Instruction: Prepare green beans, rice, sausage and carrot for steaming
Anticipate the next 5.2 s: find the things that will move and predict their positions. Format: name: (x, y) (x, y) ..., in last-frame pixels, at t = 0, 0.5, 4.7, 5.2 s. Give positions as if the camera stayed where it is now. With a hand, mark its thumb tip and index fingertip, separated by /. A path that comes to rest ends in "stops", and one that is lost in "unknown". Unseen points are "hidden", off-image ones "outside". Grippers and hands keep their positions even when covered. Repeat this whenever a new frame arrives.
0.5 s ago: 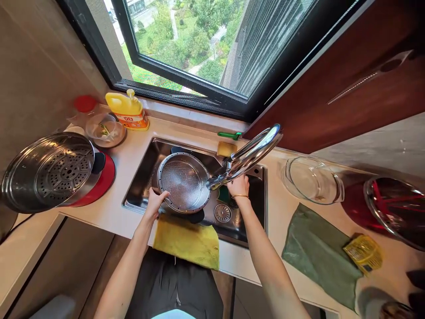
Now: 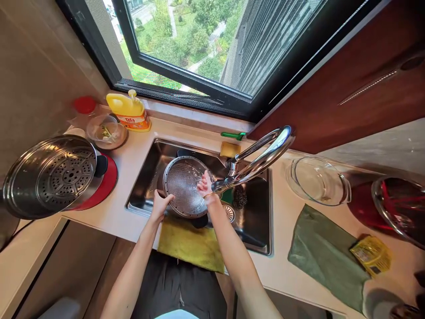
steel steamer pan with dimpled base: (189, 186) (189, 189) (184, 185) (198, 193)
right hand: (201, 171)/(201, 177) (211, 190)/(212, 185) (206, 189)/(209, 185) (221, 203)/(228, 188)

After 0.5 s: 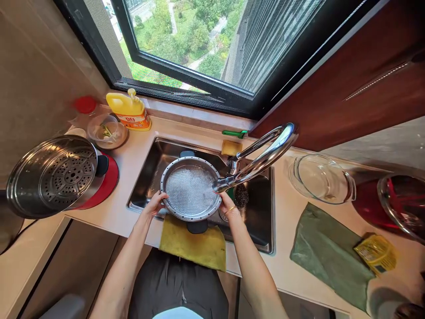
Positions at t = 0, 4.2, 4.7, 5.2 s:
steel steamer pan with dimpled base: (191, 188) (186, 184) (199, 192) (175, 189)
left hand: (169, 195)/(167, 194) (188, 180)/(179, 170) (207, 220)/(205, 217) (185, 208)/(178, 198)
right hand: (213, 189)/(214, 184) (208, 189)/(210, 184) (222, 202)/(229, 187) (210, 190)/(212, 190)

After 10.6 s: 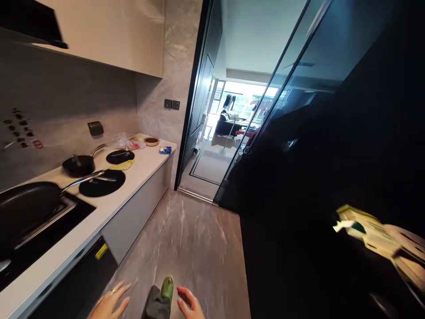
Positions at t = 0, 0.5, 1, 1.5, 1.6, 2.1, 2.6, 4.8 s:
left hand: (127, 300)/(133, 288) (211, 182)/(215, 180) (207, 154)/(206, 154) (217, 127)/(217, 127) (220, 124)/(220, 125) (219, 121)/(218, 123) (221, 119)/(219, 120) (225, 126)/(223, 129)

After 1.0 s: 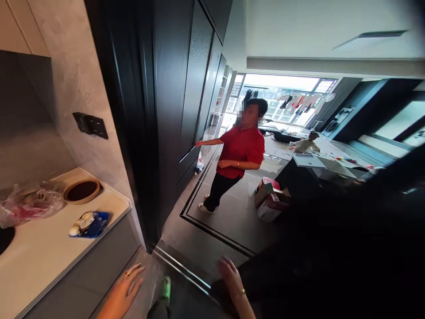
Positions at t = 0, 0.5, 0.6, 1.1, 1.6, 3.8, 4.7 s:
left hand: (144, 281)/(147, 270) (206, 162)/(207, 161) (215, 154)/(216, 153) (219, 141)/(217, 142) (224, 135)/(222, 136) (233, 146)/(229, 150) (248, 129)/(247, 123)

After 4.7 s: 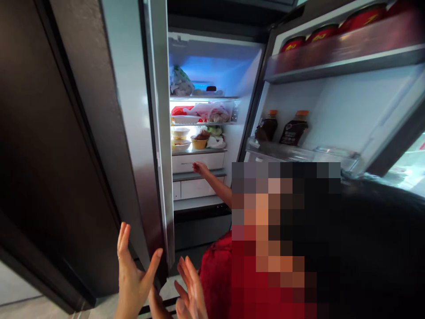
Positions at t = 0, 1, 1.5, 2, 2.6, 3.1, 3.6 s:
red patterned bowl of rice: (180, 144) (180, 144) (180, 144) (180, 144) (180, 144) (180, 144) (157, 132)
dark left refrigerator door: (136, 142) (100, 152) (73, 160) stops
right hand: (185, 299)/(186, 260) (118, 265)/(118, 238) unknown

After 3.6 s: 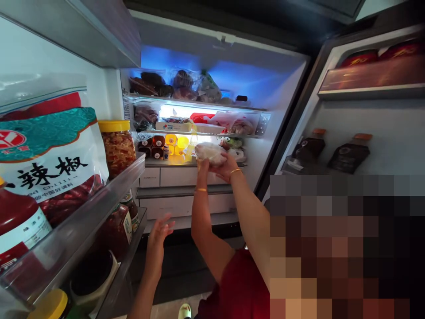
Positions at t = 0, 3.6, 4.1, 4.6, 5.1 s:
red patterned bowl of rice: (211, 156) outside hidden hidden hidden

